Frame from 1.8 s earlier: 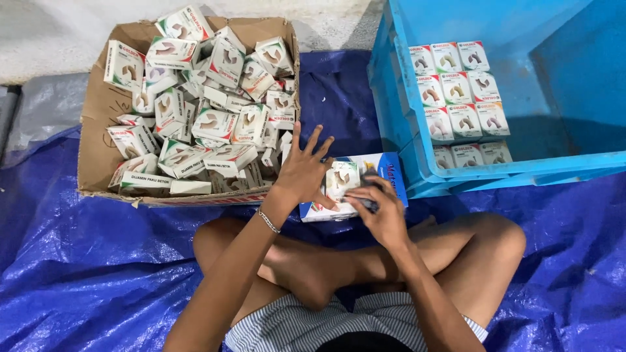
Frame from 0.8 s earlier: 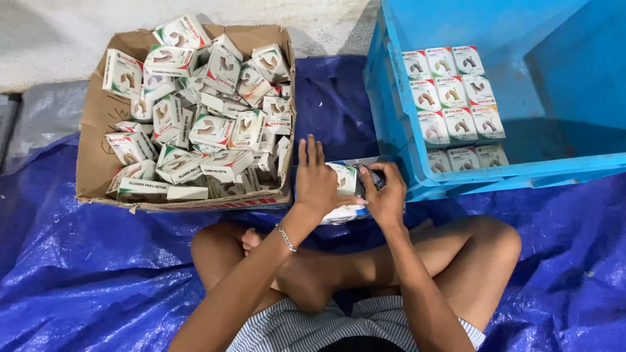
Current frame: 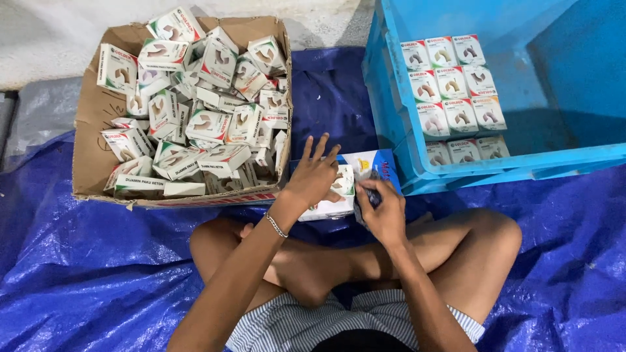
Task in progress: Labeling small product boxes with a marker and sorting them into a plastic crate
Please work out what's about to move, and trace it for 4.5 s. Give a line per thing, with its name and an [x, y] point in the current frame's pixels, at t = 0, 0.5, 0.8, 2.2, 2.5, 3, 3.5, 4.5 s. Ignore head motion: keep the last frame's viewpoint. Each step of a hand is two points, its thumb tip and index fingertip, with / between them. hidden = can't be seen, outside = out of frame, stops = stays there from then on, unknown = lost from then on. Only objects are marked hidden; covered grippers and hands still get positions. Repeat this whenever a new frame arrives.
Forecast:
blue-grey patterned cloth: [370, 194] [373, 198] [364, 189] [352, 175] [350, 182] [345, 181] [363, 171] [352, 168]
left hand: [338, 198]/[334, 164] [345, 190]/[336, 175] [340, 164]/[344, 161] [330, 199]/[321, 168] [332, 200]/[320, 170] [333, 200]/[319, 170] [330, 205]/[329, 152] [324, 203]/[336, 157]
right hand: [360, 186]/[361, 184] [355, 198]/[363, 172] [352, 177]/[362, 164] [352, 175]/[350, 166] [341, 196]/[342, 191] [335, 194]/[337, 189] [356, 168]/[364, 155] [345, 173]/[342, 166]

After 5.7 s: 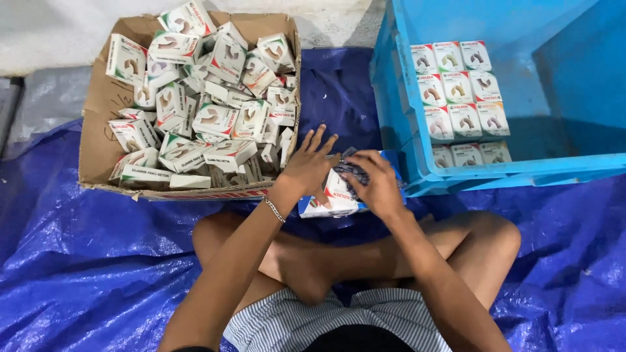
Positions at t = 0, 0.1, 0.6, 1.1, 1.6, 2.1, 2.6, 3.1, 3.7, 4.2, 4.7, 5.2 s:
small white product box with red and green corners: [337, 187] [336, 187] [337, 185] [339, 185] [341, 180] [341, 182] [338, 184] [340, 178] [340, 179] [338, 178] [333, 188] [341, 151]
blue-grey patterned cloth: [352, 170] [341, 181] [349, 177] [356, 175] [357, 195] [361, 192] [369, 186] [365, 202] [370, 210] [370, 169] [368, 183] [340, 166]
left hand: [326, 207]/[339, 157] [326, 207]/[338, 156] [328, 208]/[337, 155] [328, 208]/[334, 156] [327, 208]/[334, 156] [325, 195]/[334, 158] [335, 204]/[320, 159] [345, 199]/[319, 177] [345, 200]/[322, 179] [335, 198]/[316, 167] [315, 209]/[339, 171] [336, 180]/[330, 129]
right hand: [346, 175]/[345, 160] [328, 192]/[326, 182] [338, 180]/[335, 174] [346, 185]/[343, 182] [348, 200]/[347, 192] [355, 185]/[365, 182] [359, 165]/[368, 161] [357, 182]/[362, 183] [359, 189]/[358, 191] [368, 149]/[370, 134] [363, 162]/[364, 155] [365, 187]/[364, 119]

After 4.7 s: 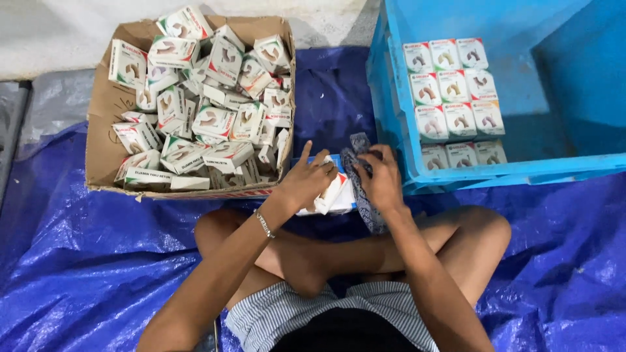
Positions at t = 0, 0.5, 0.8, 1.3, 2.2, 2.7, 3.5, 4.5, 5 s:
small white product box with red and green corners: [328, 189] [334, 154] [400, 142] [463, 140] [444, 153] [440, 159] stops
blue-grey patterned cloth: [363, 184] [341, 175] stops
small white product box with red and green corners: [278, 108] [278, 108] [278, 108] [278, 108] [278, 108] [278, 108] [278, 108] [278, 108] [266, 116]
left hand: [310, 209]/[334, 172] [329, 182]/[324, 132] [386, 167]/[386, 120] [443, 164]/[444, 131] [431, 149]/[424, 151] [420, 164]/[424, 164] [444, 150]/[437, 144] [278, 120]/[269, 112] [267, 121]/[258, 112]
right hand: [357, 163]/[358, 156] [354, 190]/[354, 125] [407, 165]/[403, 111] [475, 158]/[463, 113] [457, 157]/[448, 134] [442, 163]/[444, 163] [445, 145]/[456, 156] [279, 114]/[276, 101] [275, 120]/[270, 94]

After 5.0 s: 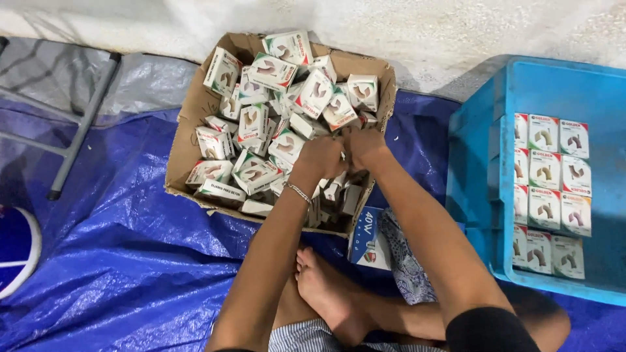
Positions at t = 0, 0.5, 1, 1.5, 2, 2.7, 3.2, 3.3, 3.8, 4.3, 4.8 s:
blue-grey patterned cloth: [406, 259] [406, 259] [406, 259] [406, 259] [419, 261] [437, 257] [430, 263] [432, 269] [410, 236] [417, 242] [418, 253]
small white product box with red and green corners: [343, 156] [346, 184] [393, 209] [401, 242] [387, 238] [396, 239] [396, 242] stops
left hand: [346, 165]/[338, 152] [334, 208]/[344, 172] [393, 222]/[397, 184] [393, 267]/[406, 218] [387, 264]/[389, 215] [395, 269]/[397, 219] [384, 265]/[387, 216] [383, 263]/[389, 215] [389, 266]/[390, 217] stops
right hand: [353, 163]/[353, 135] [337, 197]/[366, 183] [391, 210]/[385, 199] [399, 239]/[395, 231] [404, 267]/[407, 224] [444, 235]/[442, 222] [421, 271]/[433, 231] [432, 274]/[431, 234] [406, 245]/[405, 226] [416, 245]/[415, 234] [413, 251]/[415, 244]

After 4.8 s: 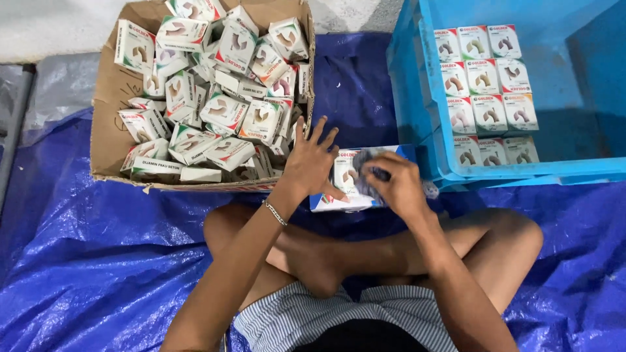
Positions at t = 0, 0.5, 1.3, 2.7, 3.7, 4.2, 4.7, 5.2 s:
blue-grey patterned cloth: [369, 177] [367, 178] [350, 172] [377, 173] [383, 182] [382, 169] [380, 177] [382, 209]
right hand: [362, 175]/[362, 166] [361, 179]/[360, 174] [342, 168]/[345, 163] [359, 172]/[361, 171] [345, 192]/[347, 193] [371, 152]/[375, 155] [371, 168]/[376, 166] [375, 185]/[378, 189]

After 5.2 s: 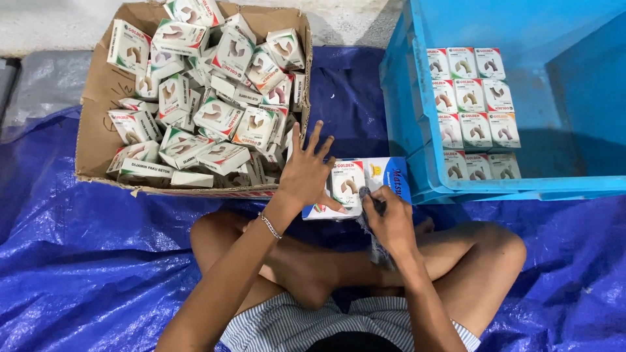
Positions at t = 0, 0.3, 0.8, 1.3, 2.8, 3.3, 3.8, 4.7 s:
blue-grey patterned cloth: [375, 219] [371, 208] [374, 231] [371, 210] [373, 207] [372, 210] [368, 208] [385, 216]
left hand: [343, 212]/[331, 162] [343, 213]/[332, 163] [342, 212]/[332, 163] [343, 213]/[331, 162] [355, 198]/[335, 159] [347, 200]/[334, 161] [345, 200]/[336, 162] [351, 203]/[340, 164]
right hand: [367, 195]/[370, 199] [362, 168]/[367, 168] [365, 198]/[371, 201] [362, 178]/[367, 179] [381, 176]/[382, 171] [374, 186]/[370, 183] [376, 174]/[374, 170] [381, 193]/[377, 188]

